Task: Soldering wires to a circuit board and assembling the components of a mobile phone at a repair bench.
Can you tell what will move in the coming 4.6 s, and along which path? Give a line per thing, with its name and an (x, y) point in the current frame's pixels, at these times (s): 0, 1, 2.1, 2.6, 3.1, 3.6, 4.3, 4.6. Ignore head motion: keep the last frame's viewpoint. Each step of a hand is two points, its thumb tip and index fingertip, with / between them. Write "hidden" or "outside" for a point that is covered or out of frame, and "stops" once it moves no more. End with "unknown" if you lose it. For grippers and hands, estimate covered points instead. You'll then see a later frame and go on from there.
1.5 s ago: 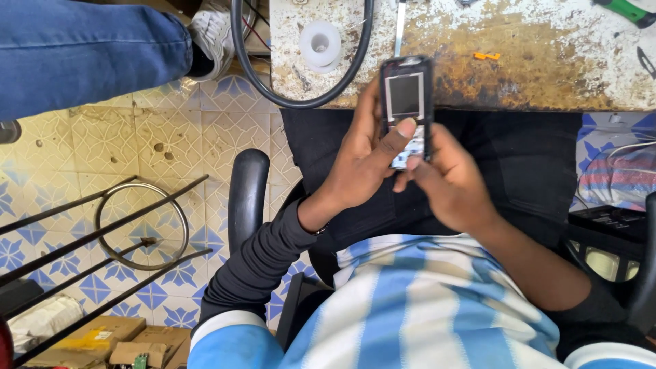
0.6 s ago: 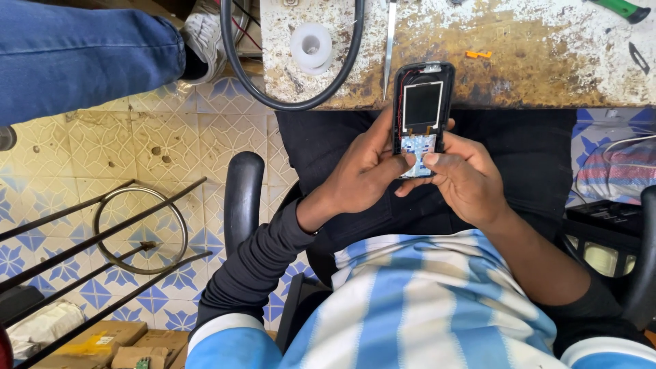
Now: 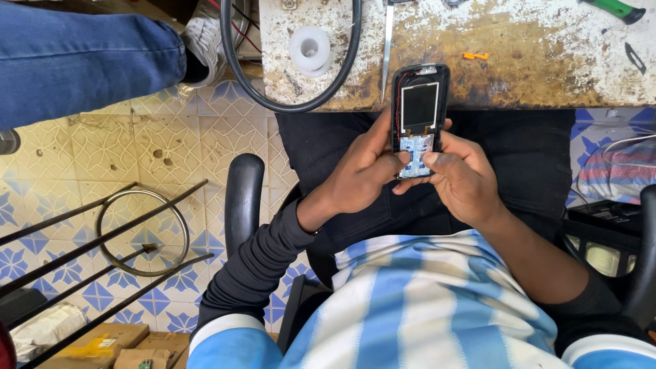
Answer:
right hand: (426, 154)/(412, 155) (424, 155)/(405, 151) (424, 154)/(401, 146) (424, 155)/(403, 149) (426, 153)/(407, 152) (425, 152)/(413, 159) (424, 152)/(404, 148) (424, 152)/(404, 150)

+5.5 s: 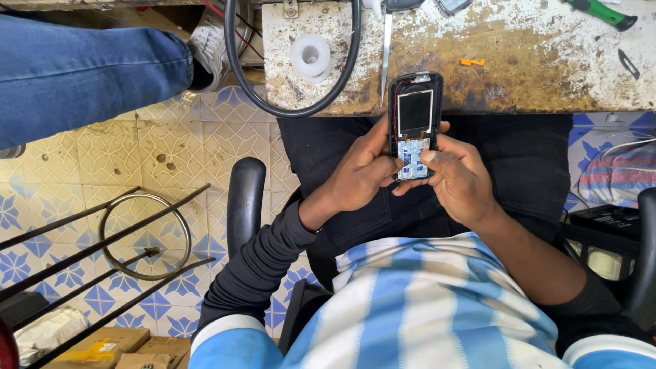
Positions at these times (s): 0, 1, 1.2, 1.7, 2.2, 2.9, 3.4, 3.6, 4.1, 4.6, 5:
black phone housing: (414, 127) (414, 127) (414, 127) (414, 128) (414, 128) (413, 126) (420, 148) (434, 169) (442, 150) (499, 42) (512, 4)
phone circuit board with screen: (413, 135) (413, 136) (413, 135) (412, 136) (413, 136) (411, 136) (417, 157) (428, 180) (437, 160) (497, 54) (509, 15)
left hand: (399, 163)/(418, 95) (399, 162)/(418, 97) (399, 164)/(419, 98) (400, 165)/(422, 99) (399, 164)/(421, 100) (407, 159)/(420, 95) (417, 190)/(430, 126) (424, 214)/(441, 141) (443, 198)/(445, 117) (482, 31)/outside outside
right hand: (422, 154)/(402, 150) (422, 154)/(402, 150) (422, 154)/(402, 150) (422, 154)/(402, 150) (423, 154)/(404, 153) (415, 149)/(408, 162) (488, 162)/(458, 173) (525, 195)/(506, 155) (495, 156)/(484, 118) outside outside

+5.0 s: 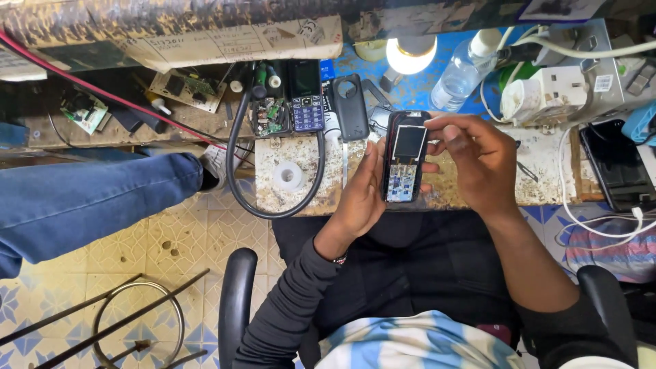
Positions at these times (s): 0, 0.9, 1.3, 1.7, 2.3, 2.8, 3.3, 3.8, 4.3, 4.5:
black phone housing: (405, 157) (402, 125) (404, 123) (402, 123) (359, 215) (348, 256) (348, 257) (348, 260) (349, 259) (346, 252)
phone circuit board with screen: (405, 163) (402, 132) (404, 129) (402, 129) (358, 221) (347, 261) (348, 264) (347, 266) (347, 266) (344, 259)
left hand: (374, 144)/(410, 126) (365, 107)/(409, 98) (367, 104)/(412, 96) (366, 105)/(412, 96) (350, 216)/(368, 186) (345, 268)/(356, 236) (341, 268)/(356, 238) (339, 269)/(355, 237) (339, 269)/(355, 238) (335, 264)/(346, 229)
right hand: (450, 126)/(434, 122) (440, 92)/(428, 87) (443, 88)/(429, 84) (440, 87)/(426, 84) (389, 200)/(380, 181) (360, 262)/(363, 231) (362, 263)/(365, 235) (362, 265)/(365, 237) (361, 265)/(367, 233) (360, 272)/(364, 229)

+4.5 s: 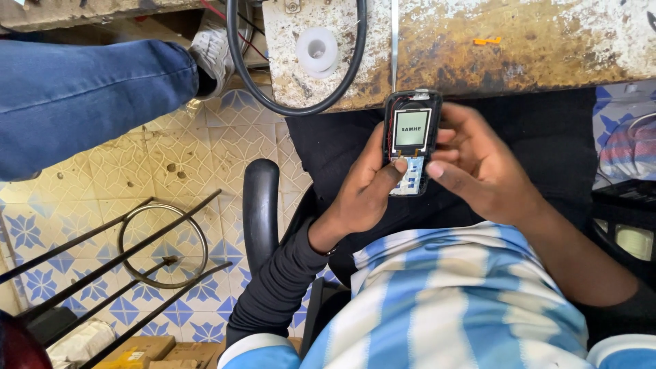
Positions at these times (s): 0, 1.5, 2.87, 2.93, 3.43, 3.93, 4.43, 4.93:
black phone housing: (411, 142) (413, 145) (419, 135) (418, 130) (423, 136) (426, 129) (426, 152) (421, 148)
phone circuit board with screen: (409, 152) (412, 155) (417, 143) (417, 139) (423, 142) (425, 133) (425, 160) (420, 157)
left hand: (399, 159)/(408, 112) (403, 159)/(410, 107) (411, 151)/(416, 117) (409, 147)/(415, 105) (401, 160)/(428, 110) (402, 165)/(434, 125) (422, 170)/(444, 122) (418, 162)/(439, 110)
right hand: (432, 167)/(433, 111) (416, 164)/(415, 152) (428, 151)/(424, 136) (426, 144)/(424, 125) unknown

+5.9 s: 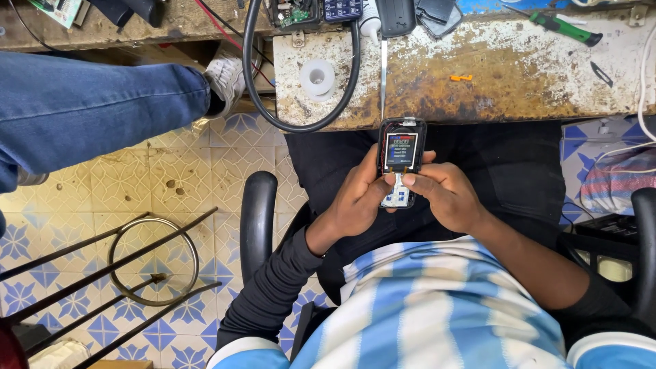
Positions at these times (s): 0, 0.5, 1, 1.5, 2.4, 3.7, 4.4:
black phone housing: (401, 163) (400, 163) (399, 162) (399, 163) (399, 162) (364, 143) (385, 155)
phone circuit board with screen: (399, 170) (399, 171) (398, 170) (398, 170) (399, 169) (363, 150) (375, 156)
left hand: (395, 175)/(414, 134) (394, 175)/(412, 135) (392, 177)/(410, 137) (391, 184)/(411, 141) (393, 171)/(411, 138) (385, 161)/(366, 117) (381, 168)/(410, 137)
right hand: (404, 176)/(400, 191) (401, 173)/(421, 206) (402, 175)/(419, 206) (405, 179)/(420, 205) (398, 168)/(419, 203) (385, 195)/(390, 160) (380, 206)/(399, 150)

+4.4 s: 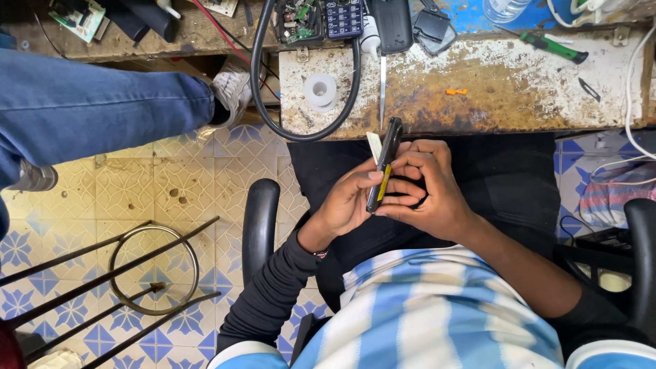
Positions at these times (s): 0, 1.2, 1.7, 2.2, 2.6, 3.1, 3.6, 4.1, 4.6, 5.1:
black phone housing: (384, 164) (367, 144) (375, 156) (397, 144) (396, 144) (400, 141) (382, 132) (390, 134) (381, 137) (383, 138)
phone circuit board with screen: (375, 164) (356, 162) (374, 163) (397, 150) (397, 151) (400, 147) (385, 139) (392, 141) (384, 150) (371, 168)
yellow phone battery: (384, 183) (494, 98) (489, 99) stops
left hand: (381, 176)/(408, 147) (385, 166)/(362, 127) (395, 183)/(367, 136) (396, 168)/(395, 150) (399, 170)/(401, 159) (386, 161)/(397, 149) (379, 158)/(387, 143) (387, 164)/(391, 146) (389, 172)/(386, 141) (383, 179)/(383, 138)
right hand: (380, 212)/(397, 159) (483, 119)/(487, 96) (394, 197)/(386, 175) (406, 174)/(399, 166) (412, 171)/(402, 171) (412, 175)/(403, 174) (414, 173)/(425, 155) (411, 172)/(416, 165) (409, 172)/(416, 165) (391, 188)/(396, 179)

